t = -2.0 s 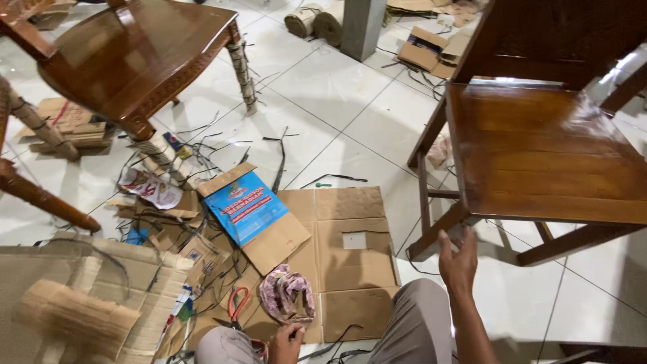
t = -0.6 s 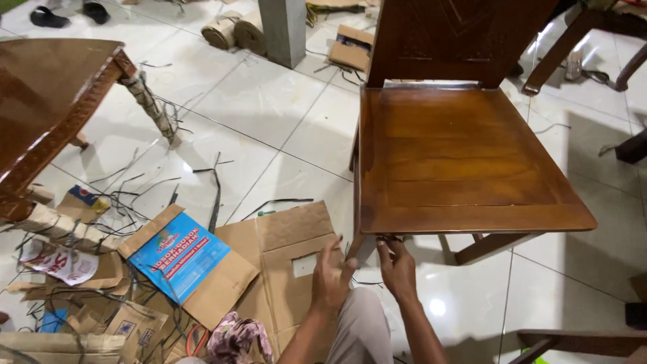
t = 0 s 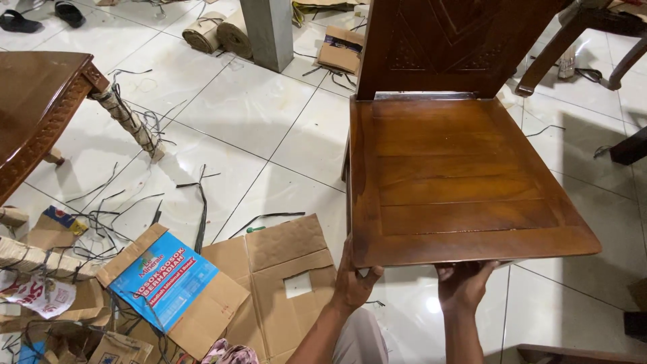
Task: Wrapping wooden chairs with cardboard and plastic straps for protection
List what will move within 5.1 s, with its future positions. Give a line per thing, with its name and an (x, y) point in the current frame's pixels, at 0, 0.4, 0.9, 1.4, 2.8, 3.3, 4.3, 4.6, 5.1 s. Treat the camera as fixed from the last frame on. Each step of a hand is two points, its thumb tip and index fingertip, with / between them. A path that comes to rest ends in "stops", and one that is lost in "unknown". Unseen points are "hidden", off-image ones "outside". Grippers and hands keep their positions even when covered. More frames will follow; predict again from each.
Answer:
dark brown wooden chair: (455, 172) (466, 147) (472, 148) (406, 170) (285, 175) (273, 176) (271, 170) stops
left hand: (383, 266)/(363, 227) (379, 222)/(374, 198) (353, 203)/(352, 177) (296, 266)/(287, 228) (180, 314)/(169, 281) (178, 339)/(171, 312) outside outside outside
right hand: (504, 259)/(466, 248) (501, 237)/(470, 208) (486, 238)/(454, 207) (435, 264)/(396, 248) (323, 263)/(291, 247) (316, 267)/(289, 245) (280, 312)/(264, 298) outside outside

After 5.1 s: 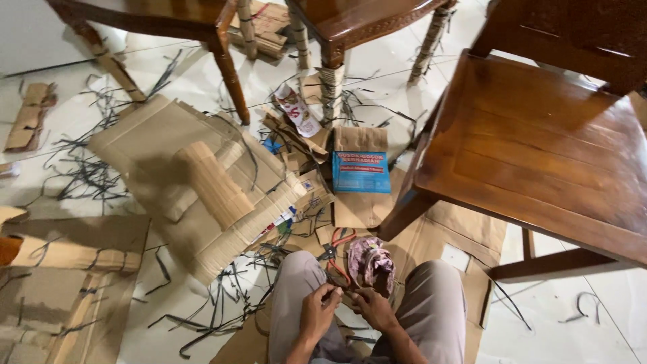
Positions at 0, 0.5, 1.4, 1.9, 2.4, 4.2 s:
black plastic strap: (251, 157) (251, 157) (251, 157) (251, 157) (251, 157) (266, 215)
left hand: (340, 289)/(340, 296) (333, 280)/(335, 285) (311, 279)/(313, 281) (288, 262)/(289, 260) (263, 236)/(252, 226) (331, 261)/(333, 260)
right hand: (356, 297)/(355, 296) (339, 294)/(339, 295) (340, 294)/(340, 293) (342, 292)/(343, 291) (313, 263)/(315, 253) (340, 248)/(330, 262)

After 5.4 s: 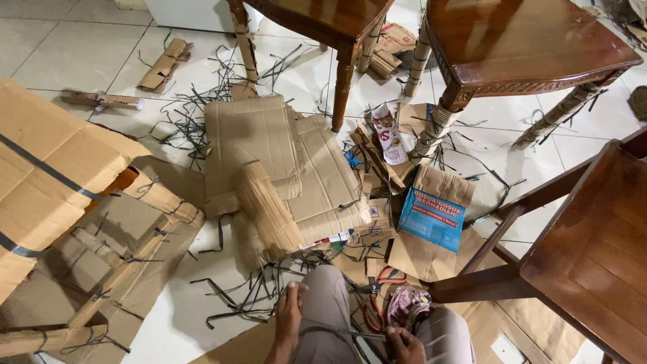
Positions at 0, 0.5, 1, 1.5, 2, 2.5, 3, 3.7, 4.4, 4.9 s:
creased cardboard strip: (268, 209) (268, 209) (268, 209) (268, 209) (285, 218) (365, 252) (363, 313) (314, 355) outside outside
black plastic strap: (344, 332) (332, 309) (325, 307) (344, 299) (348, 286) (365, 345) hidden hidden hidden hidden
left hand: (290, 284)/(311, 291) (322, 292)/(345, 309) (285, 273)/(305, 284) (267, 259)/(273, 262) (287, 275)/(285, 271) (334, 317)/(334, 304) (348, 336)/(351, 321) outside/(304, 357) outside outside
right hand: (392, 331)/(386, 336) (349, 332)/(347, 315) (366, 321)/(359, 329) (348, 314)/(348, 318) (351, 288)/(347, 295) (373, 293)/(370, 294) (378, 349)/(381, 331) outside/(334, 344) outside/(271, 359) outside

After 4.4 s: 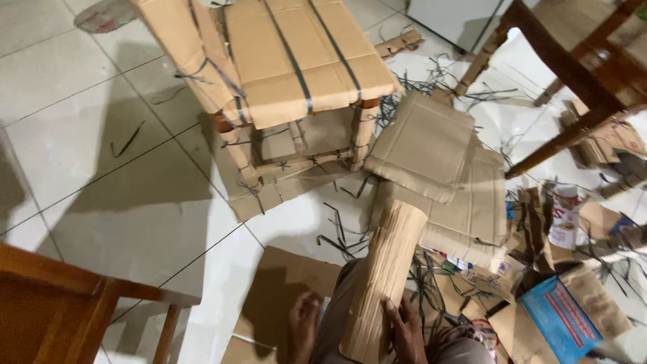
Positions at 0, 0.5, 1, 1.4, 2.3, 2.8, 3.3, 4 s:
creased cardboard strip: (384, 281) (312, 262) (240, 258) (195, 254) outside outside outside outside
black plastic strap: hidden hidden hidden (261, 259) (186, 271) outside (261, 323) (254, 327)
left hand: (316, 304)/(317, 293) (192, 343)/(164, 346) (196, 341)/(164, 334) (205, 328)/(176, 319) outside outside outside outside
right hand: (389, 305)/(386, 295) (332, 282)/(341, 266) (274, 275)/(276, 263) (238, 263)/(242, 253) (180, 300)/(179, 284) outside outside outside

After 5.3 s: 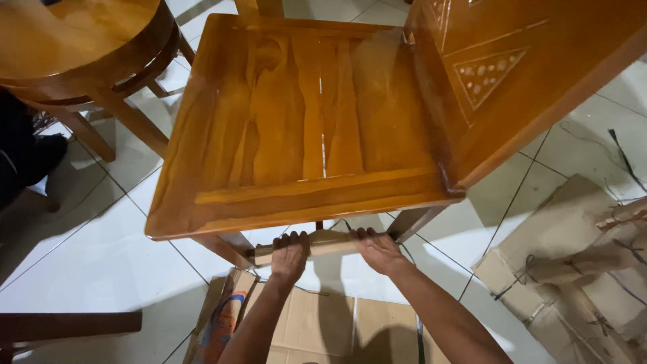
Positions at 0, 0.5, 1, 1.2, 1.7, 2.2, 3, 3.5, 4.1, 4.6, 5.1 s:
creased cardboard strip: (321, 245) (319, 245) (326, 246) (327, 246) (326, 245) (317, 248) (322, 247) (320, 247) (320, 264) (328, 264) (400, 350)
black plastic strap: (419, 329) (383, 305) (374, 303) (374, 305) (368, 314) stops
left hand: (304, 253)/(301, 244) (309, 253)/(308, 243) (309, 250)/(310, 242) (310, 254)/(311, 240) (309, 256)/(312, 231) (291, 290)/(293, 271) (279, 299)/(283, 279) (276, 298)/(277, 278) (305, 289)/(310, 276) (327, 288)/(334, 279) (389, 355)/(388, 348)
right hand: (364, 244)/(356, 240) (370, 248)/(362, 245) (367, 254)/(359, 241) (366, 255)/(360, 242) (364, 259)/(359, 238) (357, 268)/(363, 242) (351, 250)/(354, 231) (351, 247)/(360, 221) (357, 251)/(356, 234) (422, 338)/(429, 334) outside

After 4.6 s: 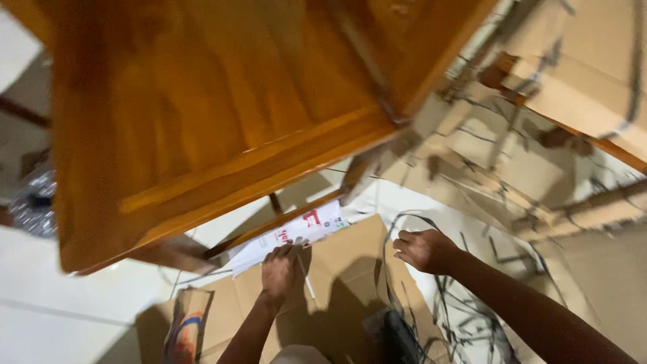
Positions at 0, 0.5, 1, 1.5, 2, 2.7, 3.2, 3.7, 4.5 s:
creased cardboard strip: (288, 238) (383, 275) (522, 306) outside outside outside (581, 344) (507, 280) (367, 240)
red-handled scissors: hidden hidden outside outside hidden hidden hidden outside (420, 307)
left hand: (297, 259)/(300, 248) (377, 284)/(373, 279) (496, 316)/(496, 308) outside outside outside (546, 353)/(541, 344) (479, 299)/(477, 291) (348, 266)/(343, 257)
right hand: (396, 256)/(400, 250) (515, 307)/(517, 303) (621, 361)/(619, 348) outside outside outside outside outside (429, 298)/(428, 277)

